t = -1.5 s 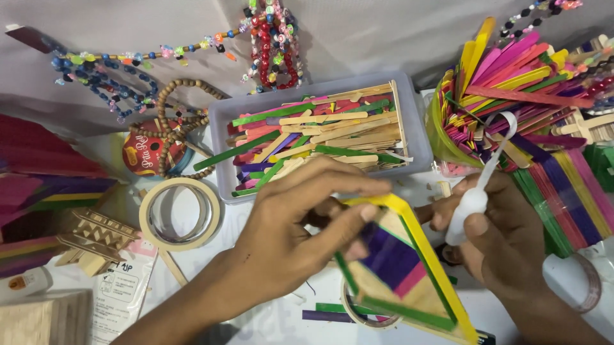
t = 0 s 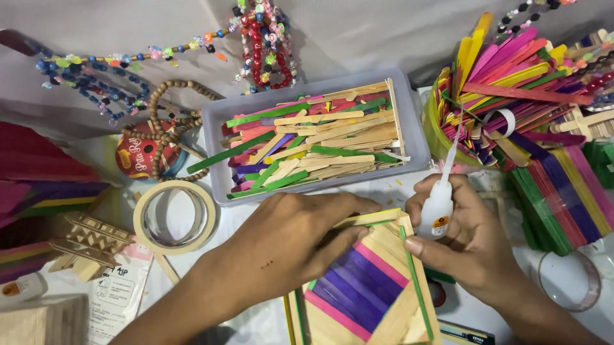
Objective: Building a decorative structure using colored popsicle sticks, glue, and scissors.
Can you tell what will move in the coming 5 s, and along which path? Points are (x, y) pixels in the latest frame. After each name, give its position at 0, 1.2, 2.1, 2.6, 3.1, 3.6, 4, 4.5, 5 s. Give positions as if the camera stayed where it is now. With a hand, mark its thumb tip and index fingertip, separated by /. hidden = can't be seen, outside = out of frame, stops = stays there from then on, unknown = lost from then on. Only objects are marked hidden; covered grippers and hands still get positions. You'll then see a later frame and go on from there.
hexagonal popsicle stick structure: (363, 286) (342, 294) (332, 302) (352, 297) (377, 277) (376, 277) (376, 279) (370, 281) (380, 282)
white glue bottle with long nozzle: (437, 209) (505, 209) (562, 205) (483, 213) (440, 211) (442, 216) (441, 217) (459, 218) (464, 229)
left hand: (363, 234)/(380, 211) (341, 235)/(360, 201) (331, 242)/(351, 225) (350, 246)/(379, 209) (380, 225)/(384, 209) (381, 221)/(379, 222) (382, 222)/(379, 225) (386, 241)/(384, 242) (372, 223)/(385, 215)
right hand: (409, 241)/(416, 193) (479, 223)/(501, 192) (537, 212)/(534, 183) (455, 217)/(439, 219) (406, 220)/(406, 219) (406, 224)/(406, 221) (405, 226)/(405, 225) (428, 231)/(423, 221) (439, 253)/(431, 218)

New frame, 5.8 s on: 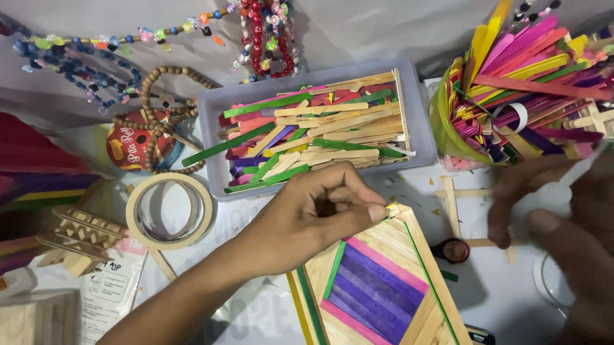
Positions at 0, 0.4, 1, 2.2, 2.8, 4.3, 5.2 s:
hexagonal popsicle stick structure: (376, 287) (364, 283) (360, 268) (382, 279) (380, 277) (347, 275) (335, 282)
white glue bottle with long nozzle: (544, 203) (573, 187) (571, 211) (452, 210) (465, 210) hidden hidden
left hand: (380, 213)/(374, 213) (378, 211)/(373, 212) (361, 207)/(381, 194) (381, 216)/(387, 207) (382, 223)/(401, 208) (363, 222)/(375, 203) (354, 221)/(378, 203)
right hand: (536, 222)/(543, 188) (561, 196)/(564, 162) (544, 219)/(534, 205) (421, 240)/(437, 206) (429, 240)/(451, 228) (572, 201)/(588, 197) unknown

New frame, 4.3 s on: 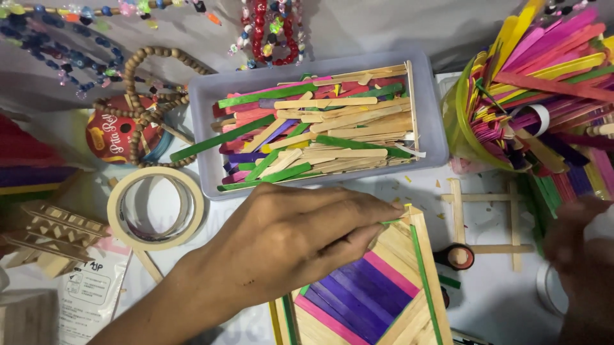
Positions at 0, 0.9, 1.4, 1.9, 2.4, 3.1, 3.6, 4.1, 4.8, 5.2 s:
hexagonal popsicle stick structure: (360, 292) (345, 300) (347, 302) (347, 305) (348, 302) (348, 305) (345, 302) (346, 321) (351, 327) (348, 331)
white glue bottle with long nozzle: hidden hidden hidden (562, 304) (557, 311) (555, 310) (569, 289) (591, 254) stops
left hand: (378, 232)/(393, 211) (367, 230)/(396, 212) (367, 235)/(401, 219) (367, 239)/(401, 223) (367, 239)/(400, 223) (369, 239)/(402, 225) (361, 234)/(399, 223) (384, 264)/(410, 256) (389, 267)/(421, 261) (389, 270)/(421, 267)

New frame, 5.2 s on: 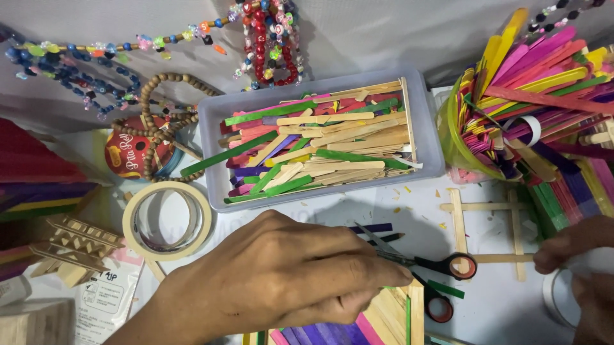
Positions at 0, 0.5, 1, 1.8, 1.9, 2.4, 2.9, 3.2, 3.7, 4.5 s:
hexagonal popsicle stick structure: (338, 333) (353, 327) (358, 325) (360, 328) (360, 328) (364, 315) (378, 292) (380, 291) (380, 291) (387, 286)
white glue bottle with long nozzle: (595, 261) (462, 262) (454, 269) (460, 271) (459, 271) (456, 259) (454, 247) (460, 246) (461, 247) (482, 244)
left hand: (377, 275)/(405, 271) (384, 269)/(418, 267) (381, 262)/(408, 256) (386, 266)/(376, 268) (383, 263)/(371, 272) (386, 264)/(389, 247) (384, 249)/(391, 224) (381, 240)/(378, 231) (380, 239)/(379, 231) (370, 246)/(382, 223)
right hand: (585, 271)/(553, 242) (436, 286)/(429, 263) (422, 277)/(422, 268) (427, 277)/(425, 269) (427, 278)/(425, 269) (429, 272)/(418, 250) (422, 272)/(422, 243) (426, 268)/(427, 244) (425, 267)/(426, 244) (448, 269)/(450, 257)

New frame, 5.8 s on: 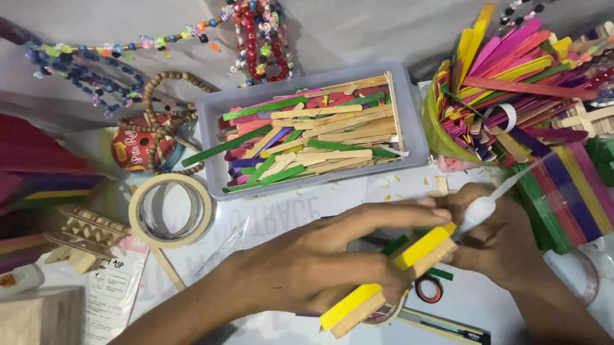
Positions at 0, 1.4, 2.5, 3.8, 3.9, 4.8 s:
hexagonal popsicle stick structure: (389, 278) (352, 256) (335, 264) (334, 253) (334, 254) (329, 254)
white glue bottle with long nozzle: (475, 215) (533, 198) (612, 211) (572, 269) (569, 273) (564, 273)
left hand: (393, 292)/(396, 302) (349, 216)/(366, 179) (364, 214)/(394, 199) (364, 219)/(380, 205) stops
right hand: (439, 255)/(449, 220) (529, 209)/(516, 154) (587, 220)/(608, 228) unknown

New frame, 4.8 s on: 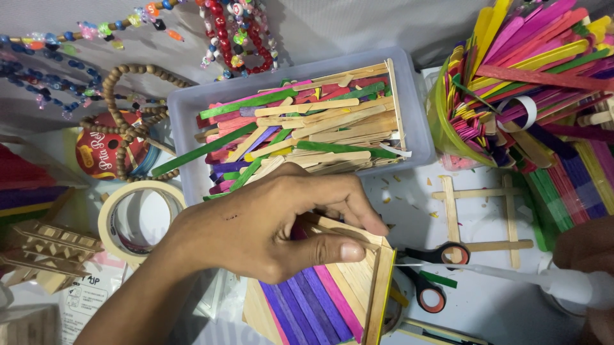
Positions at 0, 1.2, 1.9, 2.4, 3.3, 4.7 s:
hexagonal popsicle stick structure: (319, 292) (319, 295) (317, 296) (318, 301) (356, 301) (357, 282)
white glue bottle with long nozzle: (579, 287) (580, 283) (582, 275) (582, 203) (457, 245) (450, 251)
left hand: (361, 252)/(378, 233) (361, 254)/(379, 239) (360, 259)/(378, 240) (358, 248)/(378, 229) (389, 272)/(406, 251) (374, 255)/(386, 226)
right hand: (563, 273)/(563, 294) (569, 307)/(551, 257) (571, 264)/(559, 269) (562, 218)/(526, 206) (426, 262)/(418, 253) (416, 280)/(419, 266)

